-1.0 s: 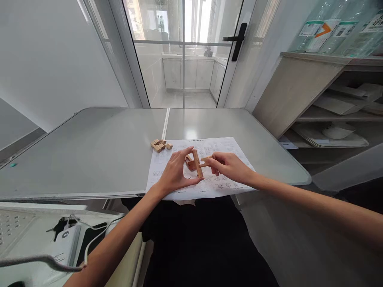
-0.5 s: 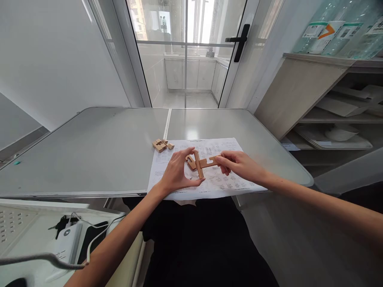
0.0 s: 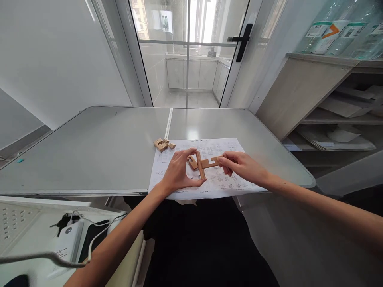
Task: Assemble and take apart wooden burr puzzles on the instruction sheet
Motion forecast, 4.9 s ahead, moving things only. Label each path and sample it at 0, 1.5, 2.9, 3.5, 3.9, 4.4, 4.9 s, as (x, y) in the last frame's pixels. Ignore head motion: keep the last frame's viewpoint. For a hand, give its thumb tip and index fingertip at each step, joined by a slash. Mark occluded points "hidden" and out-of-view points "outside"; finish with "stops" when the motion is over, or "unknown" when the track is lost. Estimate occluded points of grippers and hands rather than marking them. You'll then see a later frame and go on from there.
dark wooden slotted puzzle piece: (200, 166) (192, 159) (193, 161) (161, 157) (157, 151) stops
dark wooden notched puzzle piece: (210, 163) (199, 153) hidden hidden hidden hidden hidden
left hand: (204, 180)/(198, 151) (197, 168)/(189, 151) (197, 168)/(197, 154) (168, 161)/(162, 149) (166, 155)/(154, 142) (164, 162)/(145, 142) (146, 158)/(139, 147)
right hand: (216, 158)/(226, 170) (207, 154)/(210, 159) (211, 168)/(206, 160) (213, 165)/(208, 161) (213, 166)/(208, 163) (213, 164)/(209, 162) (220, 160)/(215, 162)

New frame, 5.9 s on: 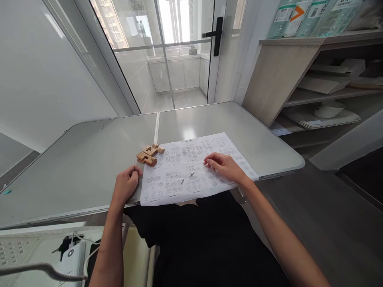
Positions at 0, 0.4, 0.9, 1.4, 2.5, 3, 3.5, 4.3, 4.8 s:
left hand: (137, 175)/(140, 177) (137, 174)/(140, 177) (137, 174)/(141, 177) (137, 174)/(141, 176) (137, 174)/(142, 176) (137, 174)/(142, 176) (138, 174)/(142, 176) (138, 173)/(141, 176) (159, 154)/(149, 145)

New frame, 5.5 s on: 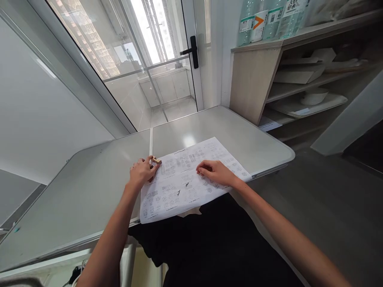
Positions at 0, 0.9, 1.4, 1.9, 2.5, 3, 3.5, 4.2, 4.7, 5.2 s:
light wooden notched puzzle piece: hidden hidden hidden hidden hidden hidden (183, 173) (175, 182) (176, 184) (178, 183)
light wooden notched puzzle piece: (156, 160) hidden hidden hidden hidden hidden (190, 171) stops
left hand: (158, 164)/(152, 158) (168, 162)/(161, 154) (175, 162)/(172, 156) (181, 163)/(179, 158) (193, 168)/(192, 163) (197, 171)/(195, 163) (192, 180)/(189, 164) (184, 186)/(180, 170) (180, 187)/(176, 174) (186, 193)/(182, 173)

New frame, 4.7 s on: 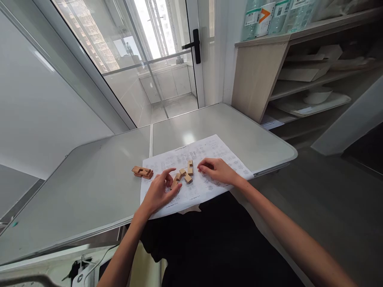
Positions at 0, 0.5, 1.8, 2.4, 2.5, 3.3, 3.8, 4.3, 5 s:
light wooden notched puzzle piece: (176, 181) (179, 180) (179, 174) (173, 168) (172, 169) (158, 174) (164, 171) (172, 166) (173, 168)
light wooden notched puzzle piece: (191, 167) (191, 167) (191, 167) (192, 166) (192, 166) (190, 160) (180, 163) (174, 170) (173, 174)
left hand: (180, 184)/(177, 171) (186, 190)/(182, 170) (183, 181)/(179, 165) (177, 174)/(173, 159) (175, 173)/(171, 158) (151, 161)/(162, 174) (172, 172)/(175, 165) (176, 175)/(182, 177) (178, 178)/(178, 166)
right hand: (201, 167)/(199, 171) (201, 168)/(199, 171) (196, 169)/(195, 166) (192, 173)/(195, 171) (192, 173)/(195, 171) (193, 156)/(190, 163) (185, 163)/(185, 168) (179, 172)/(177, 170) (179, 175)/(179, 173)

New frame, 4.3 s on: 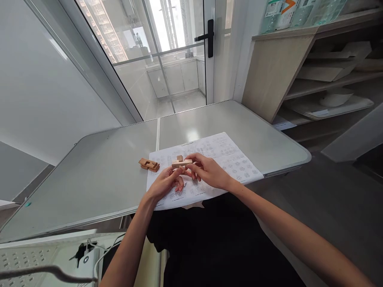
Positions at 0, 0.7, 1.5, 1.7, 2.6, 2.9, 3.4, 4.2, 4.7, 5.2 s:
light wooden notched puzzle piece: (180, 159) (180, 161) (182, 175) (180, 177) (179, 168) (179, 168) (182, 171) (183, 171) stops
light wooden notched puzzle piece: (194, 171) (194, 171) hidden hidden (194, 172) (193, 170) (193, 169) (193, 169) (189, 172) (186, 174)
left hand: (184, 169)/(189, 171) (185, 172)/(185, 160) (178, 164)/(186, 162) (178, 164)/(183, 165) (186, 172)/(179, 158) (188, 173)/(178, 157) (191, 178)/(184, 160) (192, 178)/(186, 161) (190, 181)/(190, 166) (194, 182)/(187, 163)
right hand: (187, 165)/(185, 163) (187, 169)/(187, 167) (187, 170)/(188, 168) (185, 172)/(186, 170) (191, 177)/(192, 170) (195, 173)/(193, 170) (192, 171)/(194, 170) (190, 171)/(195, 167) (188, 175)/(191, 171) (193, 170)/(190, 165)

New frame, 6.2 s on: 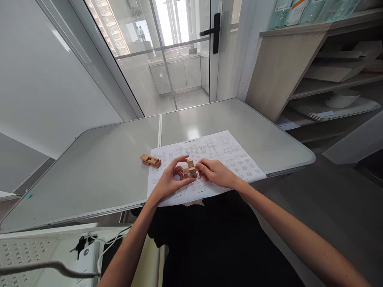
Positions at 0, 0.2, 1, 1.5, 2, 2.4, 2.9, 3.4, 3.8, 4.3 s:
light wooden notched puzzle piece: (191, 169) (200, 160) (215, 142) stops
light wooden notched puzzle piece: (190, 170) (198, 160) (215, 142) stops
light wooden notched puzzle piece: (193, 171) (201, 161) (215, 142) stops
left hand: (194, 180)/(189, 158) (193, 176)/(188, 157) (192, 172)/(192, 166) stops
right hand: (196, 164)/(201, 174) (205, 156)/(206, 163) (218, 157)/(220, 150) (213, 164)/(210, 166) stops

